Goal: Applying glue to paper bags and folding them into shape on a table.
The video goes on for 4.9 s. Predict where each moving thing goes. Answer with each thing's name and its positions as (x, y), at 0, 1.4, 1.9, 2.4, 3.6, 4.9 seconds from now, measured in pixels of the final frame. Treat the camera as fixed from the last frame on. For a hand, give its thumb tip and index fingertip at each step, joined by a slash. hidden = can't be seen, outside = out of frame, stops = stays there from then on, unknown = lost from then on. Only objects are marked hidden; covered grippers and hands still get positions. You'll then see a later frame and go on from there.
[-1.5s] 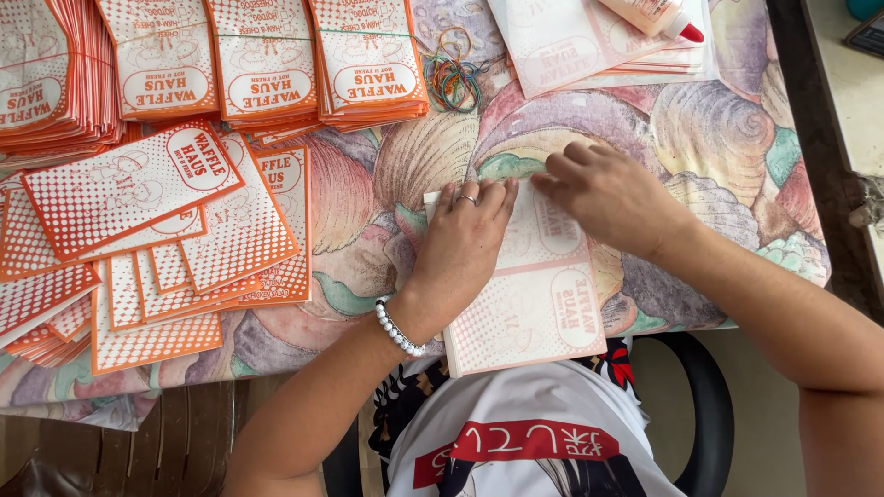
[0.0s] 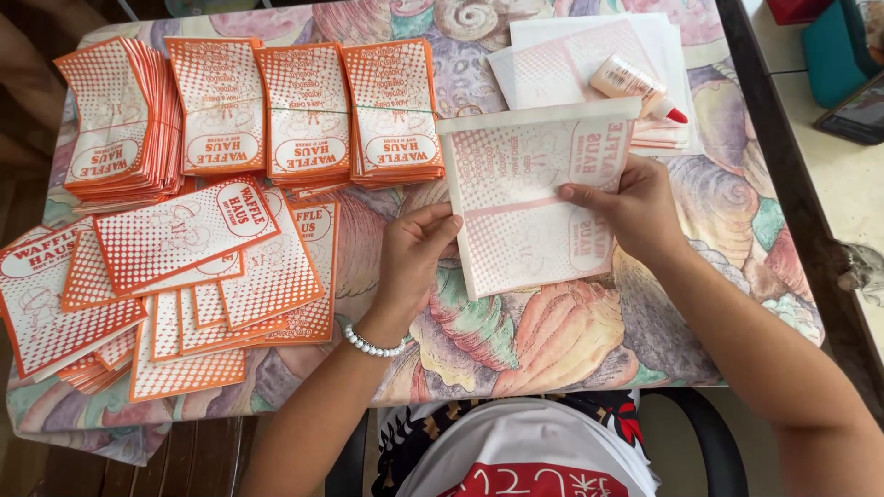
orange and white paper bag: (536, 200) (495, 233) (548, 243) (545, 230) (547, 191) (535, 236)
left hand: (461, 221)/(465, 207) (490, 258)/(479, 199) (522, 193)/(523, 189) (519, 176)/(509, 169) (465, 137)/(452, 93) (492, 274)/(499, 247)
right hand: (552, 193)/(567, 171) (516, 239)/(502, 221) (562, 173)/(558, 145) (541, 156)/(552, 114) (608, 80)/(623, 78) (529, 278)/(525, 277)

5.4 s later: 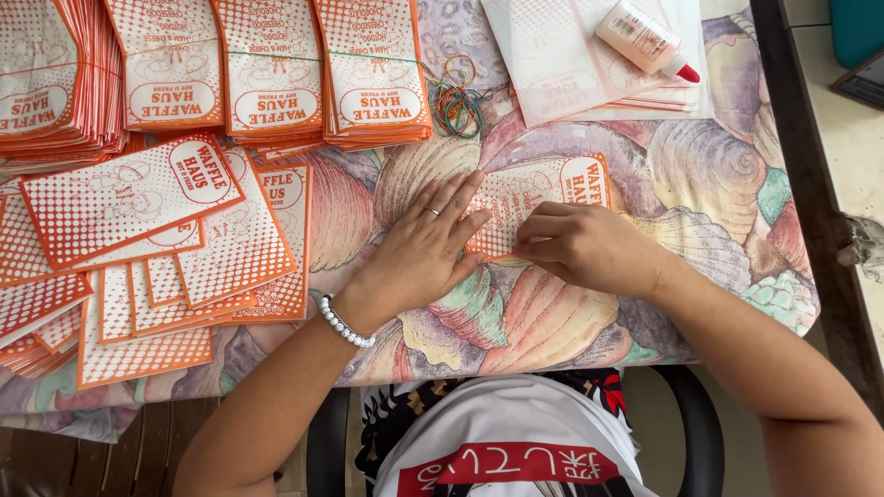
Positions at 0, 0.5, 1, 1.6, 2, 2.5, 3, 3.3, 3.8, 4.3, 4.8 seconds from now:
orange and white paper bag: (532, 204) (529, 205) (523, 208) (532, 208) (520, 210) (525, 204) (476, 219) (388, 225) (282, 239) (287, 307) (293, 311)
fanned stack of orange and white paper bags: (193, 273) (193, 273) (193, 273) (193, 273) (193, 273) (193, 273) (193, 273) (193, 273) (167, 307) (161, 307) (158, 311)
left hand: (486, 258)/(488, 218) (481, 258)/(486, 216) (479, 256)/(484, 219) (478, 260)/(484, 216) (479, 259)/(482, 215) (481, 198)/(471, 175) (422, 246)/(411, 246) (39, 421)/outside (143, 347)/(112, 339) (159, 316)/(131, 309) (191, 306)/(157, 298)
right hand: (522, 256)/(521, 259) (512, 255)/(513, 260) (530, 186)/(537, 172) (565, 252)/(558, 255) (503, 208)/(499, 181) (564, 178)/(564, 152) (511, 179)/(508, 170) (406, 190)/(401, 167) (292, 200)/(275, 168) (297, 261)/(260, 237) (290, 260)/(235, 206)

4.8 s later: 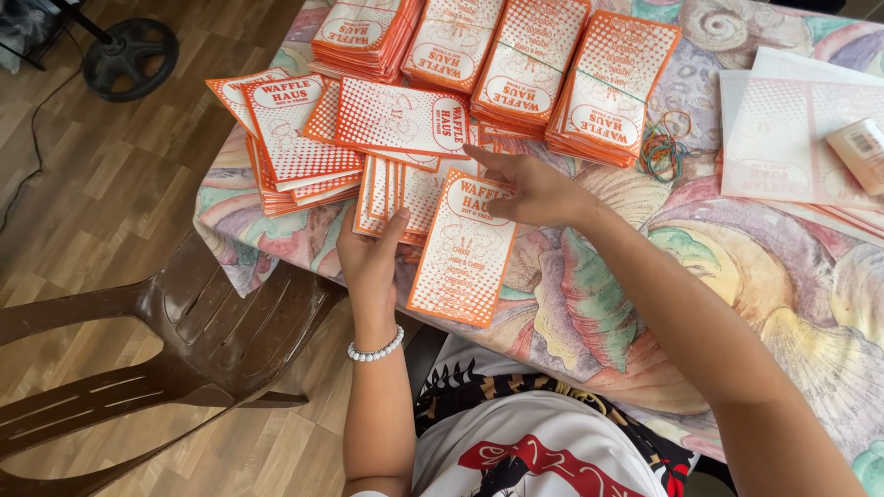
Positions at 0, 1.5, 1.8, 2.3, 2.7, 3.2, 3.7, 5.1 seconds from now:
orange and white paper bag: (466, 248) (493, 251) (535, 195) hidden hidden hidden hidden hidden
stack of orange and white paper bags: (290, 131) (255, 102) (347, 110) (492, 130) (513, 140) (578, 215) (600, 176) (587, 188)
small stack of orange and white paper bags: (402, 119) (402, 119) (402, 119) (402, 119) (402, 119) (402, 119) (403, 123) (503, 130)
fanned stack of orange and white paper bags: (396, 197) (457, 198) stops
left hand: (404, 207)/(375, 192) (273, 183)/(254, 170) (349, 195)/(327, 172) (465, 224)/(489, 197) (573, 267)/(508, 191) (564, 220)/(548, 210) (344, 113)/(276, 102) (497, 175)/(462, 172)
right hand: (488, 207)/(465, 149) (485, 202)/(445, 168) (550, 147)/(530, 82) (641, 95)/(516, 83) (550, 147)/(565, 81) (584, 244)/(589, 187) (608, 193)/(613, 148) (604, 203)/(614, 146)

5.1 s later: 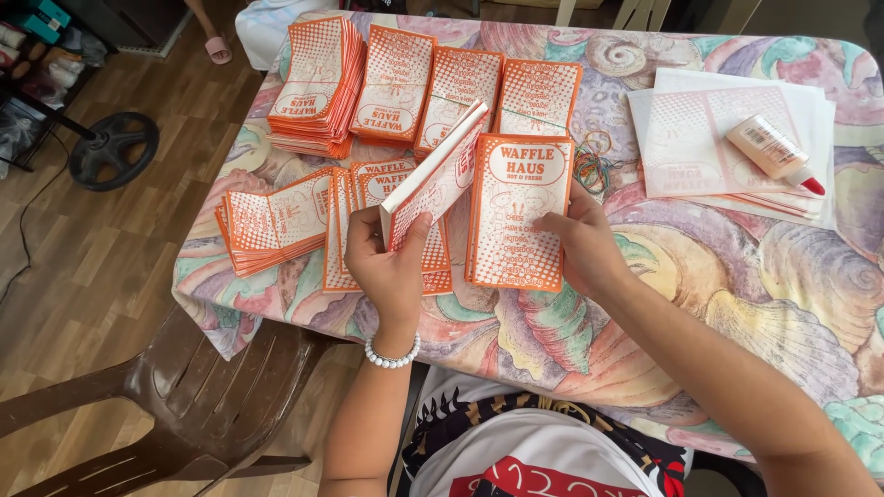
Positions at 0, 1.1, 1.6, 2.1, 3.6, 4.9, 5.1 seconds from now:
stack of orange and white paper bags: (519, 211) (537, 215) (528, 220) (511, 216) (452, 196) (405, 239) (392, 200)
small stack of orange and white paper bags: (432, 173) (481, 193) (468, 197) hidden hidden hidden hidden
fanned stack of orange and white paper bags: (362, 221) (362, 221) (362, 221) (362, 221) (337, 203) hidden hidden
left hand: (428, 212)/(396, 214) (531, 274)/(502, 243) (467, 237)/(435, 201) (504, 250)/(482, 196) (336, 250)/(324, 227) (408, 243)/(381, 216) (396, 232)/(362, 203)
right hand: (534, 222)/(536, 172) (514, 212)/(510, 195) (508, 220)/(507, 196) (524, 229)/(540, 178) (468, 211)/(469, 174) (425, 231)/(456, 169) (437, 216)/(465, 151)

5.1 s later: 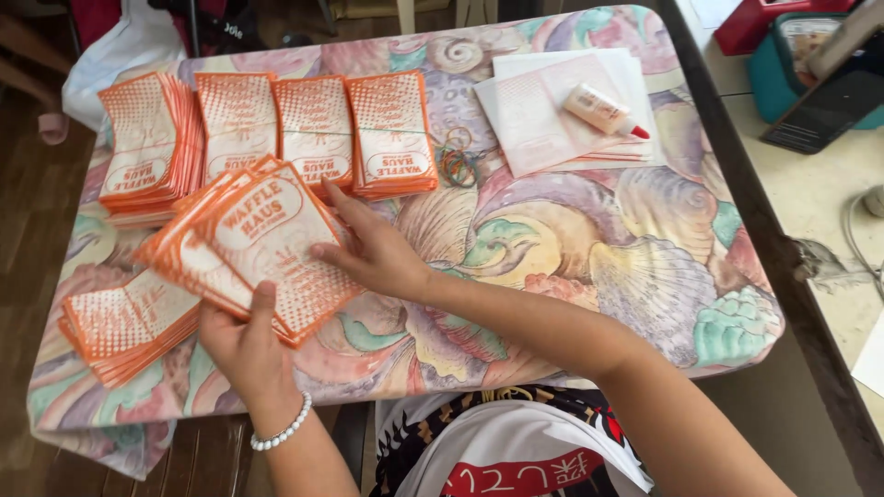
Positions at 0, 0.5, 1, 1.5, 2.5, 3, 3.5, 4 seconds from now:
stack of orange and white paper bags: (260, 248) (277, 264) (297, 262) (297, 264) (306, 272) (304, 267) (289, 256) (297, 262)
left hand: (277, 279)/(230, 260) (309, 304)/(244, 257) (308, 294)/(251, 257) (301, 286)/(256, 261) (315, 286)/(298, 282) (311, 285)/(266, 257) (308, 295)/(256, 252) (312, 281)/(276, 246)
right hand: (314, 252)/(324, 179) (334, 281)/(316, 215) (351, 275)/(322, 220) (351, 269)/(319, 234) (830, 160)/(813, 126) (678, 135)/(670, 109) (350, 270)/(320, 200) (349, 265)/(344, 250)

